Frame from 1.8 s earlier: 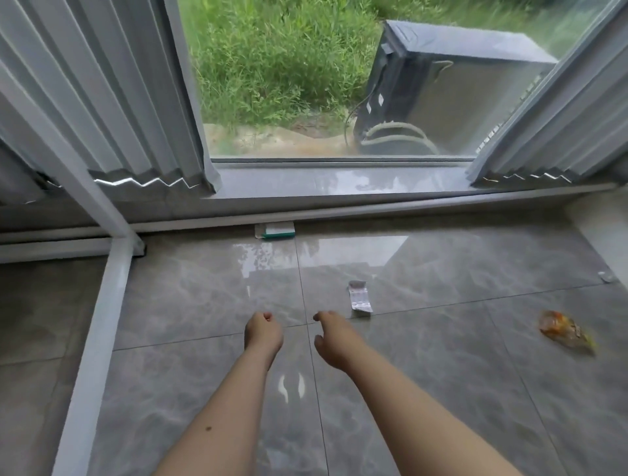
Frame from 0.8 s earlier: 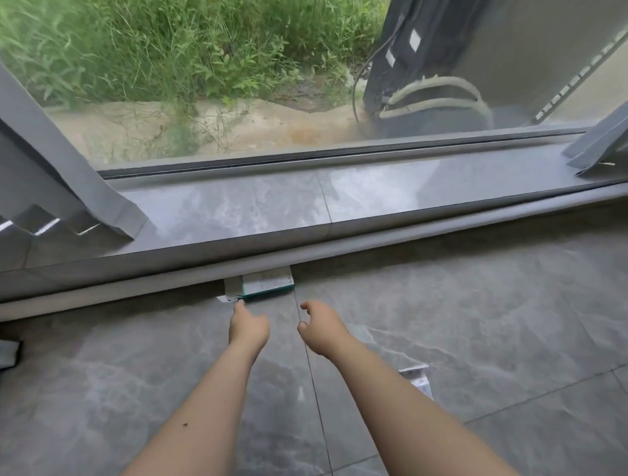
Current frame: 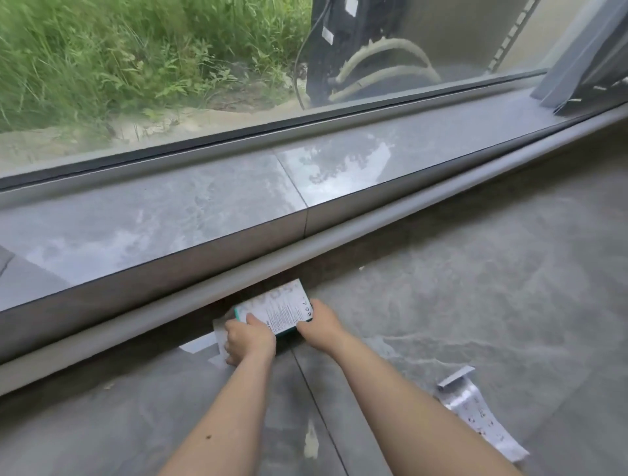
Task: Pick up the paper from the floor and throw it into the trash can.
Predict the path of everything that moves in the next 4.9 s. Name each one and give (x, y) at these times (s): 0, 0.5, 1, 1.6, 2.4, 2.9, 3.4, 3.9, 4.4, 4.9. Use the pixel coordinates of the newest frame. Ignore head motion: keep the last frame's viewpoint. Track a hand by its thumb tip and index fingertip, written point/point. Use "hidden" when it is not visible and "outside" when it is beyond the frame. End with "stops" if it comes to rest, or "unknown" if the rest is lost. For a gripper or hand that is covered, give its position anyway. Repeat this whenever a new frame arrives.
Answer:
white and teal cardboard box: (275, 308) (404, 320) (417, 337) (466, 346) hidden hidden hidden hidden hidden hidden
printed paper leaflet: (478, 412) (478, 412) (464, 431) (506, 419) hidden hidden hidden hidden hidden hidden
left hand: (244, 316)/(238, 328) (376, 305)/(370, 311) (393, 323)/(384, 323) (452, 338)/(450, 352) unknown
right hand: (305, 323)/(303, 314) (456, 369)/(465, 346) (462, 397)/(462, 380) (563, 396)/(544, 391) unknown

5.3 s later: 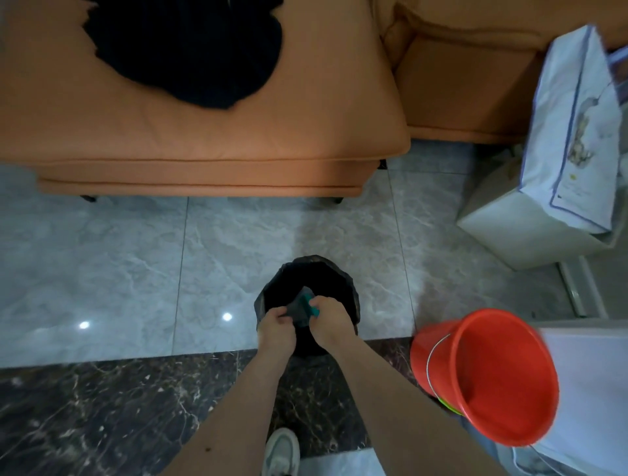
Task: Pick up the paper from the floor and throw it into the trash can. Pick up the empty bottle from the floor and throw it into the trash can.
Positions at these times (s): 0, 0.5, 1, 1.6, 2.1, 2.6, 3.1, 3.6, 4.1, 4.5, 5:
left hand: (284, 323)/(284, 312) (108, 361)/(117, 344) outside outside outside outside outside outside outside outside unknown
right hand: (314, 315)/(311, 299) (158, 334)/(157, 316) outside outside outside outside outside outside outside outside unknown

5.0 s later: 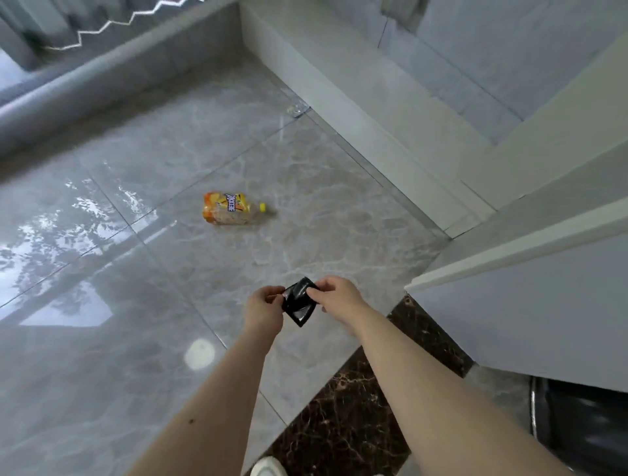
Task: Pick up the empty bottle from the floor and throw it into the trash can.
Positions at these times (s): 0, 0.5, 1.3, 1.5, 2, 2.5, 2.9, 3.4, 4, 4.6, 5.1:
small black plastic packet: (299, 300) (277, 206) (248, 187) (244, 192) (241, 192) (208, 148) (125, 145) outside outside hidden hidden
empty bottle with yellow label: (232, 208) (232, 208) (232, 208) (231, 212) (228, 218) (198, 186) (126, 196) outside outside hidden hidden
left hand: (278, 299)/(284, 293) (234, 216)/(243, 213) (217, 187)/(210, 184) (217, 193)/(200, 190) (214, 195)/(191, 202) (168, 163)/(149, 190) (72, 186)/(67, 219) outside unknown
right hand: (310, 290)/(311, 290) (281, 197)/(287, 201) (254, 184)/(254, 191) (249, 189)/(250, 194) (245, 186)/(248, 193) (212, 141)/(214, 149) (129, 136)/(134, 147) outside outside unknown

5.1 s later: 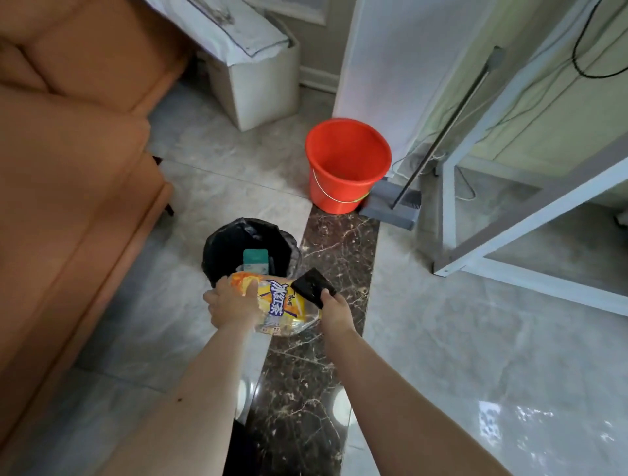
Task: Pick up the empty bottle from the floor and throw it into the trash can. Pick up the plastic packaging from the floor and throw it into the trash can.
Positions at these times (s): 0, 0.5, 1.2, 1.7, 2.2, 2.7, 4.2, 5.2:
small black plastic packet: (313, 288) (270, 248) hidden hidden hidden hidden hidden hidden
empty bottle with yellow label: (276, 303) (239, 253) (272, 273) (302, 291) hidden hidden hidden hidden
left hand: (252, 279)/(223, 278) (235, 252)/(205, 246) (275, 255)/(271, 252) (432, 357)/(428, 362) outside unknown
right hand: (327, 292)/(321, 295) (279, 245)/(279, 253) (292, 257)/(286, 261) (462, 377)/(455, 373) outside unknown

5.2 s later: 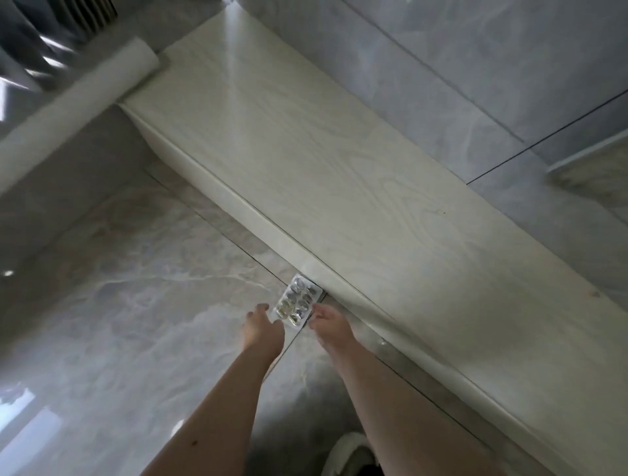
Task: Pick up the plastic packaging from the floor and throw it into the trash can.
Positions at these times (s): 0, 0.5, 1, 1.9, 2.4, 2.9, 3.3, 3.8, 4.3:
silver pill blister pack: (297, 301) (292, 309) (234, 347) hidden hidden hidden hidden hidden hidden
left hand: (276, 320)/(266, 306) (280, 303)/(278, 313) (206, 341)/(211, 355) unknown
right hand: (312, 325)/(310, 307) (298, 302)/(301, 304) (247, 342)/(249, 340) unknown

